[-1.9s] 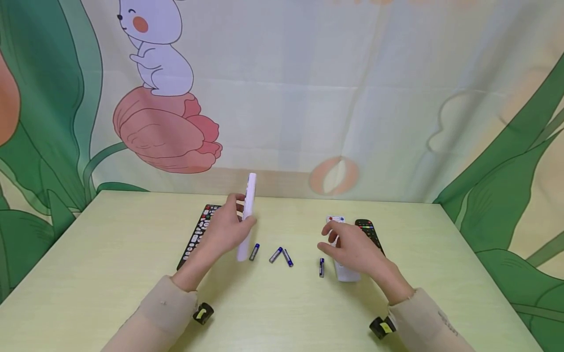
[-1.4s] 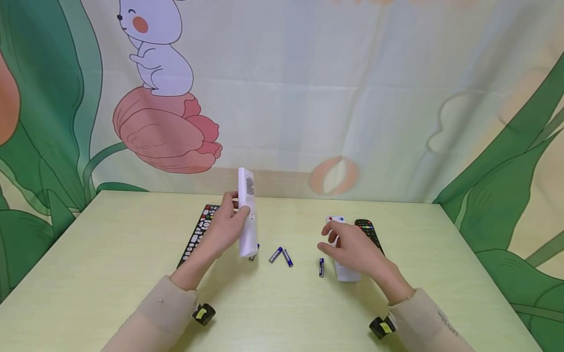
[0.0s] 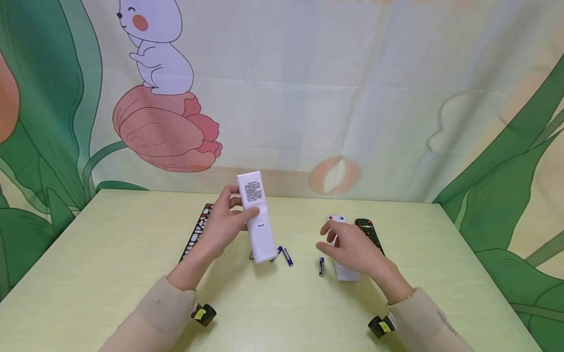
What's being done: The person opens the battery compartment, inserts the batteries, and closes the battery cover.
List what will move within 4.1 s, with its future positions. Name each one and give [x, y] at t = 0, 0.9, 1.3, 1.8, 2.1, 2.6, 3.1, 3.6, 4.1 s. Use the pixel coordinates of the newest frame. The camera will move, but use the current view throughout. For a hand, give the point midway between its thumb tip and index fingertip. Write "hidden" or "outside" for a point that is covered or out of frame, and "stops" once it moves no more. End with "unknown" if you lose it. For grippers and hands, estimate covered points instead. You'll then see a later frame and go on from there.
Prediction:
white remote control with QR label: [257, 216] [261, 217] [267, 221] [274, 224] [277, 225] stops
white battery cover: [264, 242] [273, 240] [278, 244] [287, 247] [289, 249] [293, 244] [293, 244] stops
left hand: [249, 197] [250, 196] [255, 199] [261, 200] [264, 202] stops
right hand: [309, 235] [305, 235] [293, 232] [278, 237] [278, 239] [278, 237] [279, 237] [281, 238] [283, 233]

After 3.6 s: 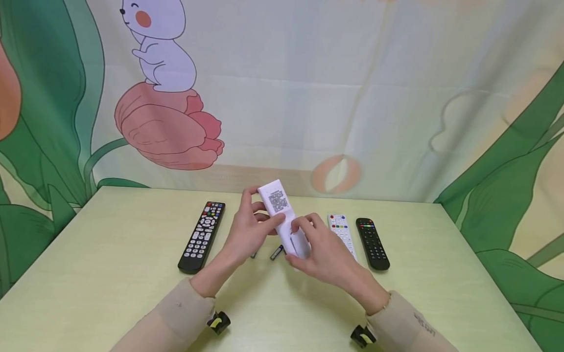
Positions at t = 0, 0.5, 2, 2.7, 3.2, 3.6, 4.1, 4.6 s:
white remote control with QR label: [283, 220] [281, 221] [264, 214] [262, 214] [263, 217] stops
white battery cover: [300, 243] [299, 241] [302, 257] [299, 282] [301, 284] [306, 288] stops
left hand: [270, 199] [267, 198] [251, 192] stops
right hand: [283, 236] [285, 232] [289, 248] [288, 273] [288, 277] [297, 257] [309, 248] [310, 249]

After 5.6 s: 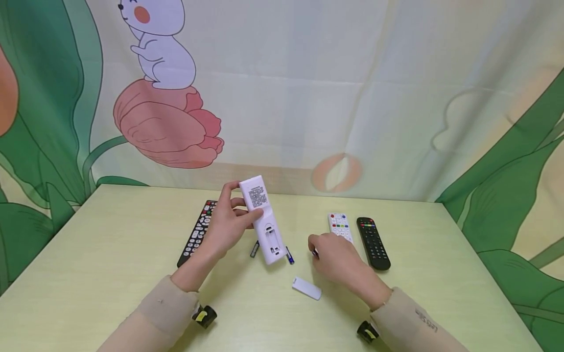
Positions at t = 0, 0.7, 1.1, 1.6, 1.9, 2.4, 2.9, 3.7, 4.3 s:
white remote control with QR label: [263, 219] [263, 220] [265, 221] [267, 223] [268, 225] [273, 225] [275, 226] stops
blue and silver battery: [316, 253] [314, 247] [309, 246] [300, 245] [294, 244] [287, 244] [286, 249] stops
left hand: [251, 195] [251, 195] [253, 196] [255, 198] [256, 199] [260, 200] [262, 200] stops
right hand: [305, 245] [301, 241] [296, 241] [288, 240] [283, 239] [277, 239] [277, 239] [277, 237] [278, 232]

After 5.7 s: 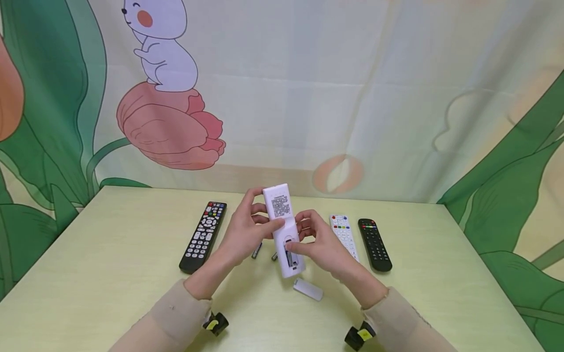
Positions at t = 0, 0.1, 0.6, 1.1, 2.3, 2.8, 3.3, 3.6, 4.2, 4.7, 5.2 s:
white remote control with QR label: [285, 230] [285, 230] [285, 233] [284, 232] [274, 231] stops
blue and silver battery: [289, 256] [289, 256] [289, 258] [287, 257] [276, 257] stops
blue and silver battery: [293, 260] [293, 260] [293, 260] [293, 260] [293, 260] [291, 255] [293, 255] [293, 256] [296, 246] [301, 242] [305, 240]
right hand: [284, 226] [284, 227] [285, 228] [283, 228] [285, 237] [283, 248] [285, 251] [286, 250] [291, 241] [296, 236] [299, 233]

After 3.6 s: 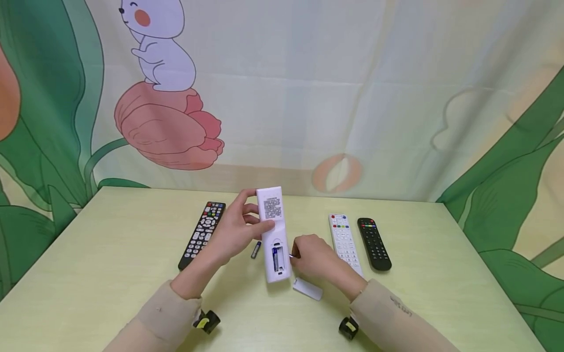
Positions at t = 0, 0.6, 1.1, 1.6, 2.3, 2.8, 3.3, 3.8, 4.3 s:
blue and silver battery: [293, 256] [295, 246] [301, 242] [304, 240] [302, 238] [295, 240] [291, 246] [290, 251] [289, 252]
right hand: [285, 250] [290, 241] [296, 235] [298, 233] [296, 231] [290, 235] [287, 242] [286, 248] [285, 251]

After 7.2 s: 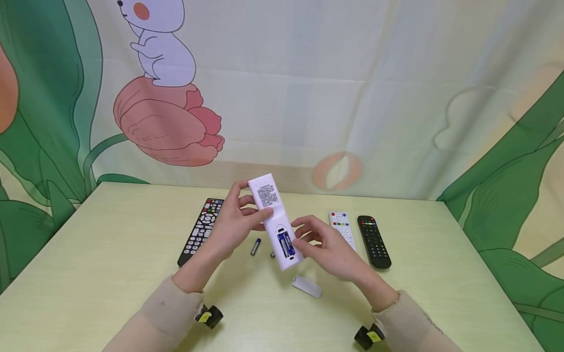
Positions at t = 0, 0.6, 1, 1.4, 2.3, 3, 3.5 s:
white battery cover: [307, 286] [307, 286] [307, 286] [305, 286] [308, 286] [309, 275] [307, 261]
right hand: [285, 228] [293, 250] [291, 267] [289, 271] [293, 267] [296, 257] [295, 244]

